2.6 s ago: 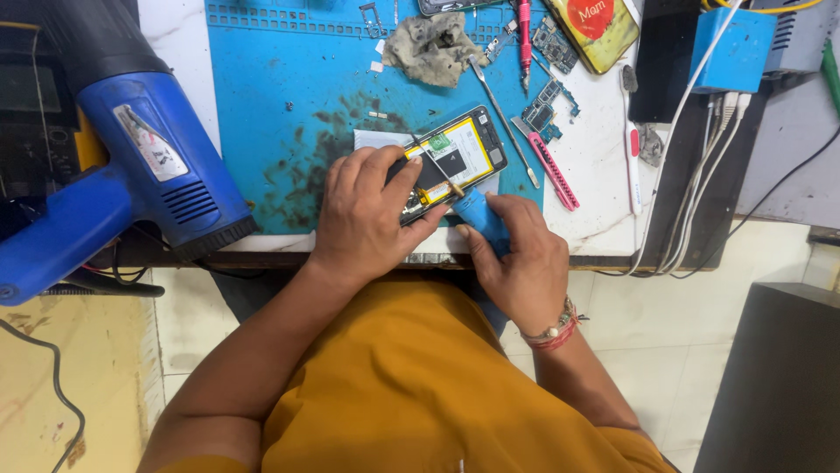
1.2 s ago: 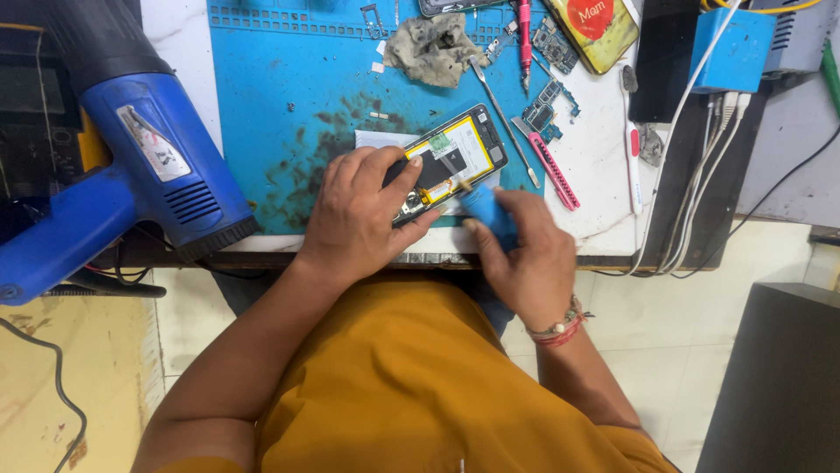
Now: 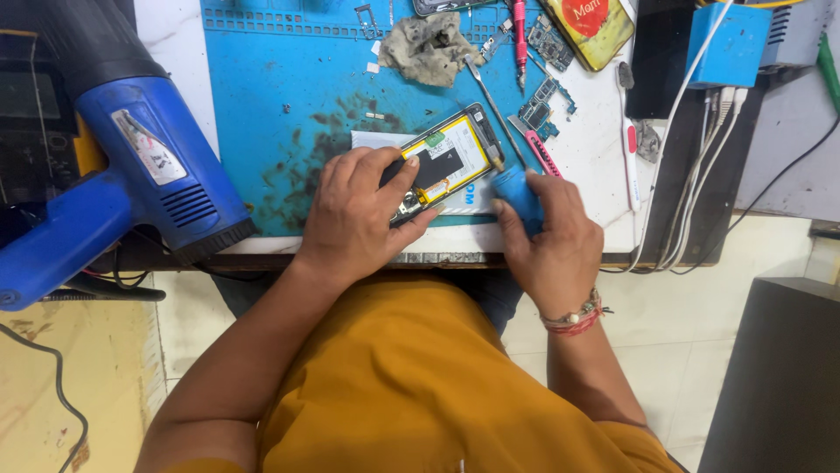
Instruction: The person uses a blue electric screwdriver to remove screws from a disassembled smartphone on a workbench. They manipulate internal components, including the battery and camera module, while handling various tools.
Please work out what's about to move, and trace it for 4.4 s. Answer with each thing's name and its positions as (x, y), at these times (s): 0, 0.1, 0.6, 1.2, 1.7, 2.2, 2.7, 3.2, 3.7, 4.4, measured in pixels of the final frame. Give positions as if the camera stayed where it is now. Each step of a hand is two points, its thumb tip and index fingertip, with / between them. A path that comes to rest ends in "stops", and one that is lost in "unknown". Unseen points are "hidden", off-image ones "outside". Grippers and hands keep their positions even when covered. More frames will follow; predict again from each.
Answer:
blue electric screwdriver: (516, 196) (499, 205) (492, 217) (414, 252) (425, 250) (425, 244) (420, 247) (417, 247) (417, 238) (420, 250)
pink-handled blade knife: (542, 155) (542, 155) (542, 155) (542, 155) (507, 184) (538, 110) (487, 167) (457, 197) (438, 214) (625, 116)
left hand: (429, 213)/(413, 165) (430, 213)/(414, 164) (429, 216)/(414, 155) (435, 240)/(420, 176) (451, 248)/(445, 211) (447, 250)/(429, 207) (444, 250)/(427, 208) (437, 253)/(423, 213) (434, 242)/(419, 211) (442, 264)/(432, 221)
right hand: (498, 202)/(529, 178) (482, 210)/(511, 187) (478, 229)/(498, 199) (529, 183)/(538, 160) (519, 193)/(513, 179) (534, 157)/(524, 145) (507, 177)/(508, 180) (499, 186)/(498, 186) (504, 200)/(487, 192) (506, 208)/(525, 166)

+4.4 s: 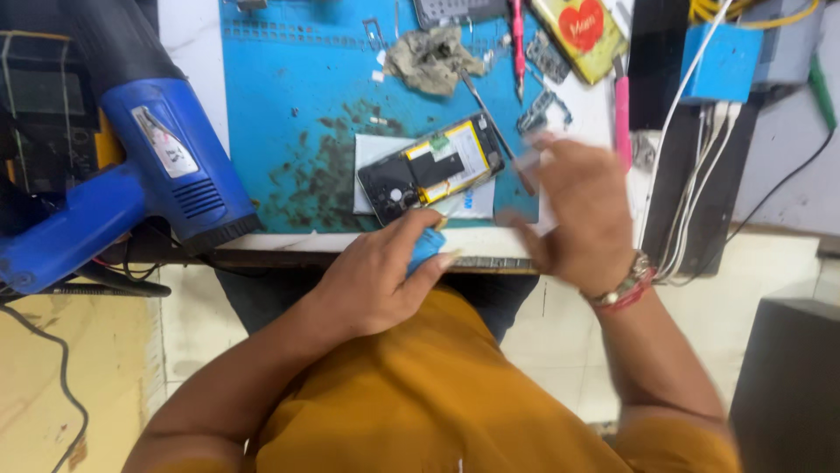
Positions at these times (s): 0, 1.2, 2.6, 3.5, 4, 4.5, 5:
blue electric screwdriver: (424, 248) (475, 221) (467, 249) stops
opened smartphone with yellow-edged battery: (430, 168) (430, 168) (453, 136) stops
left hand: (445, 263)/(437, 222) (443, 259)/(425, 171) (417, 213)/(388, 135) stops
right hand: (507, 212)/(526, 172) (481, 240)/(474, 206) (451, 258)/(478, 230) (451, 262)/(477, 234) (451, 261)/(475, 232) stops

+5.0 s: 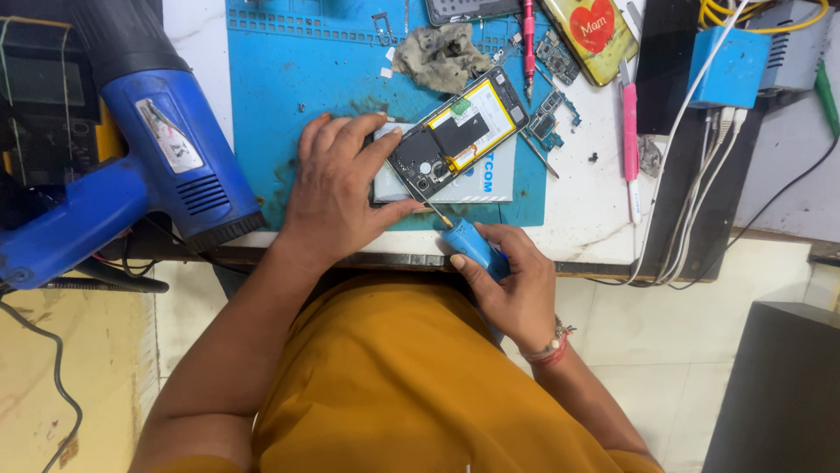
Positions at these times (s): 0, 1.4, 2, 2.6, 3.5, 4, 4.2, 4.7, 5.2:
blue electric screwdriver: (472, 247) (475, 251) (480, 257) (482, 257) (509, 264) (500, 268) (500, 269) (496, 270) (489, 274)
right hand: (458, 258)/(476, 231) (458, 262)/(478, 235) (464, 266)/(483, 240) (467, 267)/(487, 242) (494, 269)/(521, 249) (486, 273)/(511, 252) (486, 273)/(512, 254) (482, 274)/(508, 255) (477, 281)/(503, 261)

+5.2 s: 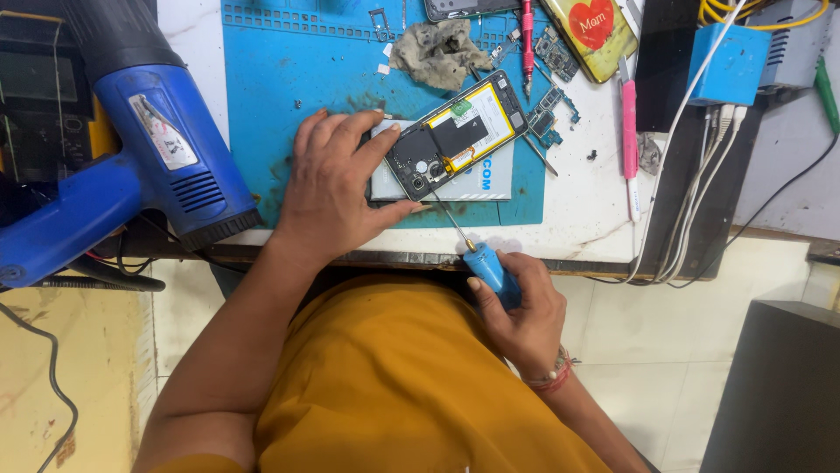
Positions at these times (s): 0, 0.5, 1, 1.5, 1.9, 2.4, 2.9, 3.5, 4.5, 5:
blue electric screwdriver: (488, 272) (484, 275) (479, 279) (488, 236) (483, 222) (463, 231) (462, 234) (465, 232) (462, 244) (464, 241)
left hand: (415, 211)/(391, 130) (416, 212)/(391, 130) (418, 215)/(391, 131) (420, 217)/(378, 124) (420, 209)/(376, 145) (418, 212)/(388, 126) stops
right hand: (476, 279)/(501, 259) (470, 282)/(495, 260) (465, 285)/(488, 262) (475, 247)/(502, 221) (468, 233)/(493, 203) (451, 245)/(473, 213) (450, 248)/(472, 214) (454, 247)/(474, 214) (453, 259)/(471, 225) (453, 255)/(472, 222)

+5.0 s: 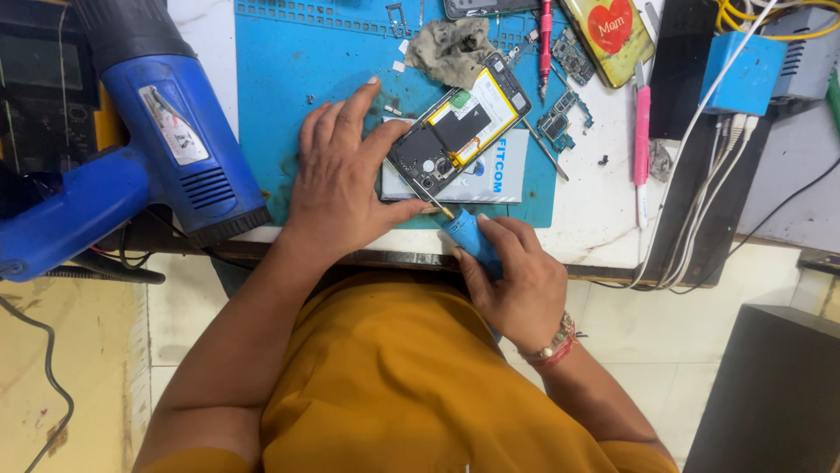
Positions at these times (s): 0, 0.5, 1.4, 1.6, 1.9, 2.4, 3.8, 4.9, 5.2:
blue electric screwdriver: (472, 240) (471, 243) (470, 244) (469, 243) (467, 236) (475, 226) (564, 224) (541, 220) (537, 218)
opened smartphone with yellow-edged battery: (458, 126) (458, 127) (459, 125) (460, 126) (459, 125) (459, 126) (458, 158) stops
left hand: (426, 208)/(404, 124) (427, 209)/(403, 126) (427, 208)/(405, 125) (428, 209)/(404, 124) (426, 208)/(404, 125) (427, 208)/(405, 125) (450, 212)/(434, 125) (467, 194)/(473, 150) (464, 194)/(472, 149)
right hand: (461, 254)/(482, 222) (461, 255)/(482, 223) (459, 258)/(481, 225) (460, 256)/(480, 223) (458, 252)/(477, 217) (466, 242)/(484, 206) (541, 224)/(576, 204) (522, 223)/(553, 204) (517, 225)/(551, 202)

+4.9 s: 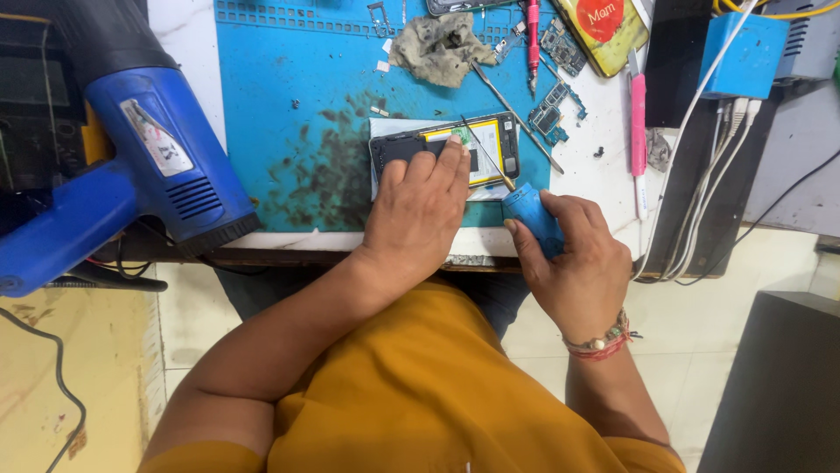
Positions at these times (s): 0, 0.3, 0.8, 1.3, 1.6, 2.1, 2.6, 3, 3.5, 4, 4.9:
blue electric screwdriver: (532, 217) (527, 215) (529, 211) (548, 253) (552, 261) (544, 262) (543, 258) (538, 255) (526, 258) (512, 263) (505, 260)
opened smartphone with yellow-edged battery: (444, 155) (444, 154) (442, 154) (443, 163) (448, 162) (446, 159) (444, 160) (443, 160) (441, 162) (443, 160) (429, 142)
left hand: (457, 193)/(460, 149) (453, 194)/(459, 148) (454, 191)/(461, 149) (406, 216)/(394, 157) (411, 215)/(396, 156) (411, 216)/(395, 155) (409, 216)/(392, 156) (408, 218)/(391, 157) (406, 219)/(388, 159) (406, 216)/(389, 157) (409, 215)/(377, 157)
right hand: (512, 221)/(544, 200) (507, 223)/(541, 198) (511, 218)/(540, 190) (528, 254)/(562, 234) (531, 261)/(567, 246) (526, 261)/(558, 247) (524, 258)/(558, 244) (519, 256)/(552, 242) (508, 260)/(539, 244) (495, 269)/(525, 251) (486, 266)/(514, 245)

